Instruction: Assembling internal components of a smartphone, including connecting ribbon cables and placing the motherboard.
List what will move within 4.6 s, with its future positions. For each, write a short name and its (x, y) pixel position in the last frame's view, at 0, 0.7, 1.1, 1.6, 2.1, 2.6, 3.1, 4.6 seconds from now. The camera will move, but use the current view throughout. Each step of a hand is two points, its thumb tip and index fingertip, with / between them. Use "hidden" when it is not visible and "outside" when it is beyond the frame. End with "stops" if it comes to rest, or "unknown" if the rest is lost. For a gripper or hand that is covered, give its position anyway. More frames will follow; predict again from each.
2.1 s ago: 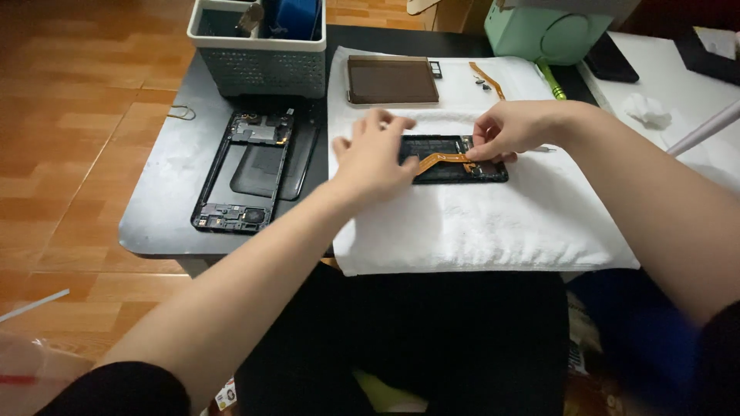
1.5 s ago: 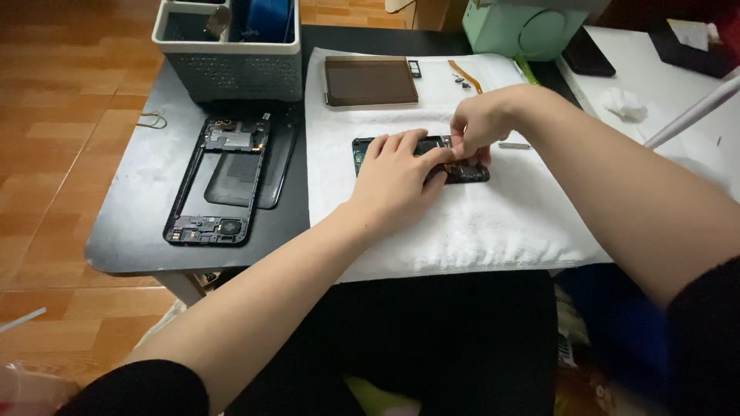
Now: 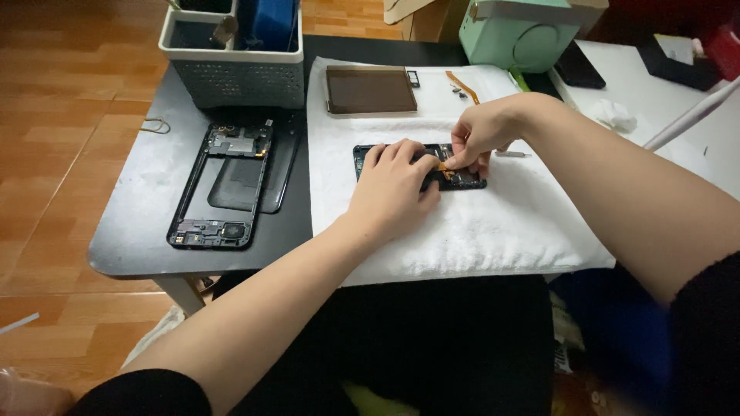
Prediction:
left hand: (432, 186)/(434, 166) (434, 186)/(433, 162) (435, 188)/(436, 169) (433, 188)/(438, 170) (432, 188)/(434, 167) (433, 188)/(434, 167) (432, 189)/(434, 168) (453, 190)/(449, 169)
right hand: (450, 170)/(464, 166) (453, 170)/(465, 165) (452, 165)/(463, 167) (450, 169)/(465, 168) (451, 168)/(463, 164) (447, 169)/(466, 167) (447, 162)/(464, 166) (493, 107)/(496, 109)

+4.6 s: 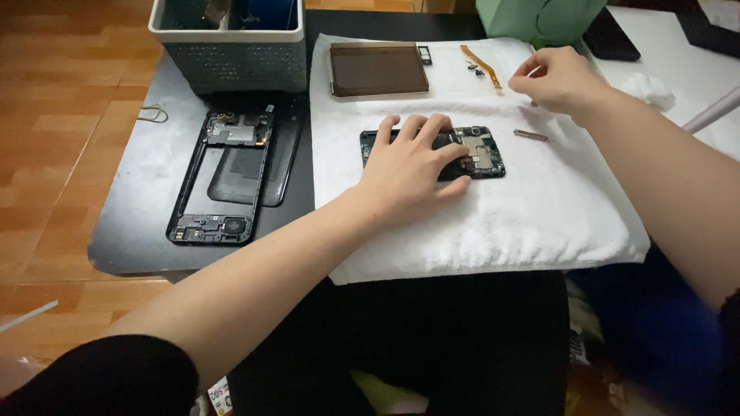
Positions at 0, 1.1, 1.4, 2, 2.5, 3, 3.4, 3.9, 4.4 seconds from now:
narrow orange ribbon cable: (483, 65) (483, 65) (483, 65) (483, 65) (483, 65) (483, 65) (477, 60) (505, 39) (424, 129)
left hand: (468, 177)/(464, 154) (462, 185)/(461, 152) (461, 186)/(458, 156) (469, 188)/(460, 153) (466, 176)/(461, 141) (402, 111)/(403, 109) (380, 101)/(393, 101) (335, 94)/(361, 89) (370, 129)/(376, 106)
right hand: (513, 83)/(517, 85) (507, 80)/(504, 79) (497, 85)/(504, 80) (513, 73)/(526, 65) (506, 71)/(519, 81) (522, 43)/(522, 86) (494, 86)/(506, 90) (513, 55)/(517, 54) (466, 110)/(460, 118)

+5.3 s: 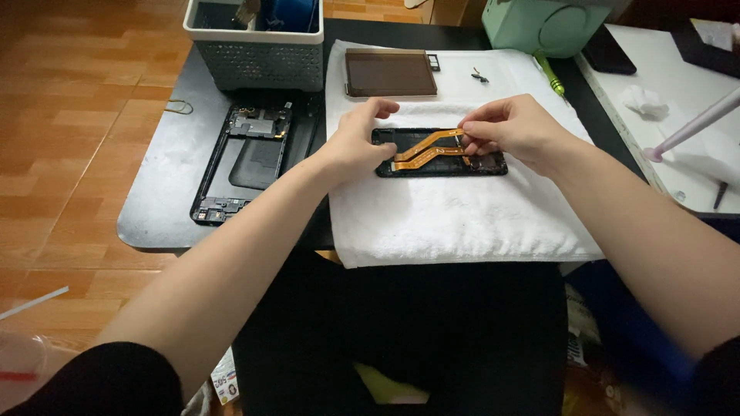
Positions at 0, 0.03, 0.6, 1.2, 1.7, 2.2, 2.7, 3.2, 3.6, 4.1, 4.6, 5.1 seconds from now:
narrow orange ribbon cable: (430, 139) (430, 139) (431, 139) (431, 139) (432, 139) (434, 142) (430, 142) (430, 143) (426, 142) (457, 131) stops
white tissue: (644, 103) (644, 103) (644, 103) (644, 103) (644, 103) (644, 103) (644, 103) (644, 103) (644, 103) (644, 103) (644, 103) (622, 107)
left hand: (391, 149)/(396, 109) (392, 151)/(396, 110) (392, 150)/(395, 109) (394, 155)/(396, 110) (394, 154)/(400, 108) (395, 151)/(426, 112) (393, 156)/(414, 99) (401, 148)/(399, 101) (407, 145)/(403, 109) (412, 139)/(404, 110) (473, 149)/(468, 141) (469, 149)/(466, 143)
right hand: (463, 129)/(461, 127) (463, 130)/(461, 127) (462, 130)/(462, 127) (461, 131)/(460, 128) (461, 131)/(461, 129) (466, 127)/(464, 124) (463, 141)/(468, 137) (466, 141)/(470, 139) (467, 138)/(468, 139) (520, 97)/(515, 97) (556, 135)/(536, 125) (593, 119)/(617, 110)

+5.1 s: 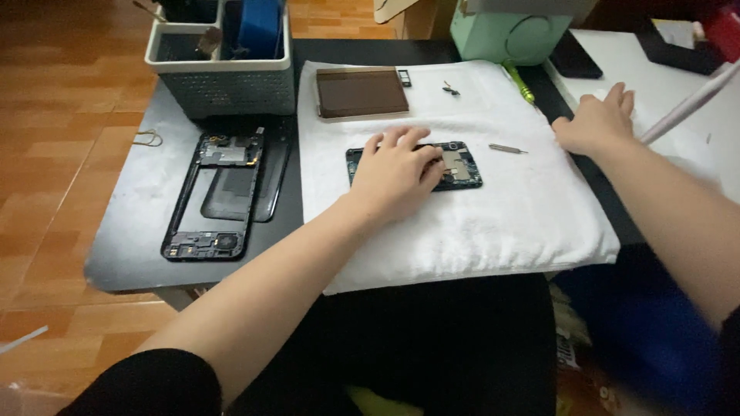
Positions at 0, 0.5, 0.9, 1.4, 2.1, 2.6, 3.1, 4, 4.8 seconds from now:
white tissue: (588, 113) (571, 117) (472, 134) (471, 144) (457, 137) (459, 132) (462, 134) (468, 135) (623, 135)
left hand: (442, 164)/(439, 158) (441, 174)/(435, 151) (439, 173)/(436, 151) (443, 182)/(439, 162) (445, 180)/(439, 163) (443, 181)/(438, 162) (443, 181)/(439, 163) (445, 180)/(440, 161) (443, 192)/(446, 159)
right hand: (564, 125)/(586, 114) (572, 112)/(585, 113) (482, 128)/(481, 117) (450, 149)/(461, 139) (455, 148)/(447, 134) (457, 143)/(451, 130) (463, 145)/(453, 132) (468, 148)/(463, 133) (600, 95)/(623, 54)

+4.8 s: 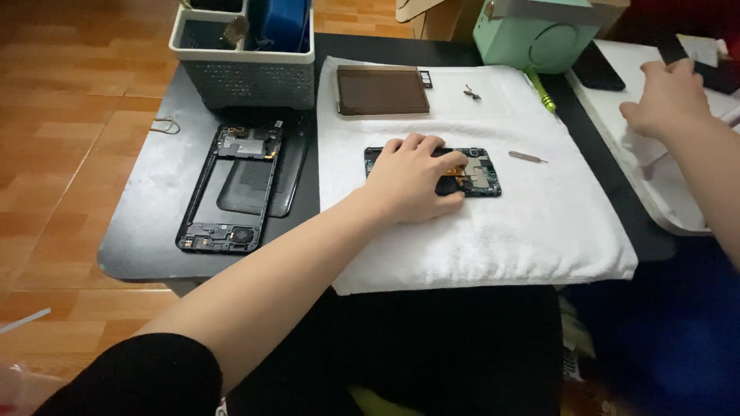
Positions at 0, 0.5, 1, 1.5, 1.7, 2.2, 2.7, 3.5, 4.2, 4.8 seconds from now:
white tissue: (645, 148) (648, 122) (648, 122) (648, 122) (648, 122) (648, 122) (615, 109) (544, 164) (540, 169) (541, 171)
small black camera module: (475, 96) (475, 96) (472, 94) (486, 81) (493, 89) (530, 104) (519, 121) (533, 115) (542, 116) (535, 119)
left hand: (460, 195)/(464, 162) (459, 192)/(462, 157) (458, 190)/(456, 161) (457, 124)/(458, 127) (494, 101)/(481, 98) (519, 115)/(522, 109) (505, 124)/(511, 134) (521, 123)/(522, 123) (529, 123)/(528, 121) (521, 129)/(525, 126)
right hand: (622, 106)/(649, 66) (491, 93)/(485, 92) (480, 98)/(478, 98) (494, 86)/(491, 93) (498, 96)/(494, 97) (554, 117)/(569, 109) (605, 112)/(607, 108) (552, 118)/(542, 116) (541, 122)/(536, 126) (526, 131)/(525, 132)

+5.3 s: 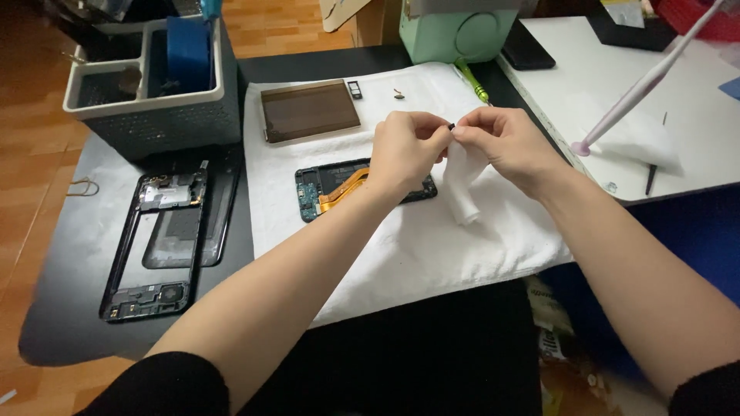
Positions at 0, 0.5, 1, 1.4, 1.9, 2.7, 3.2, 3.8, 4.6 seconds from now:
white tissue: (462, 179) (529, 107) (577, 107) stops
small black camera module: (451, 126) (427, 132) (423, 163) (430, 168) (423, 169) (424, 168) (424, 171) (423, 171) (426, 177)
left hand: (441, 135)/(447, 130) (417, 136)/(426, 137) (413, 169)/(422, 161) (420, 173)/(425, 145) (394, 171)/(408, 169) (404, 185)/(412, 179) (414, 185)/(415, 176) (419, 195)/(417, 172) (424, 201)/(422, 175)
right hand: (448, 135)/(447, 138) (540, 54)/(537, 51) (467, 138)/(460, 124) (432, 172)/(431, 158) (434, 174)/(429, 163) (431, 174)/(426, 162) (432, 176)/(430, 170) (443, 179)/(430, 173) (448, 178)/(432, 173)

